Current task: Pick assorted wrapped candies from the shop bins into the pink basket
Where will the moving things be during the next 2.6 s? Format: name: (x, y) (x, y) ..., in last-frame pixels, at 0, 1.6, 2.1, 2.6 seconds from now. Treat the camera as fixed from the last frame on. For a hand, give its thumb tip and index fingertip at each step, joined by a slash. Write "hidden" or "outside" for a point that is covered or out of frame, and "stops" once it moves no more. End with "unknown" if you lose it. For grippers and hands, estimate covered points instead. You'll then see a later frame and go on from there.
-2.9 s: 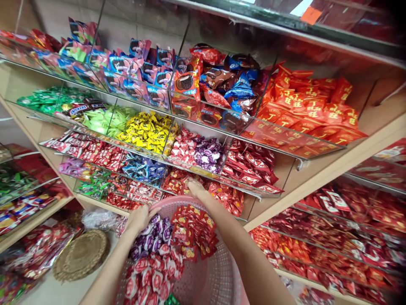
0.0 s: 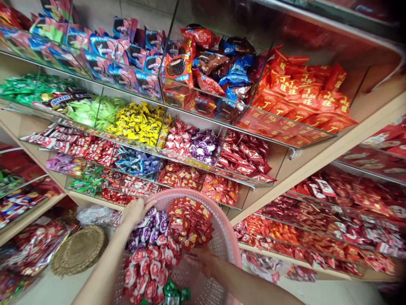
right hand: (188, 249)/(190, 245) (194, 247)/(188, 237) (188, 245)/(189, 239) (187, 242)/(191, 226)

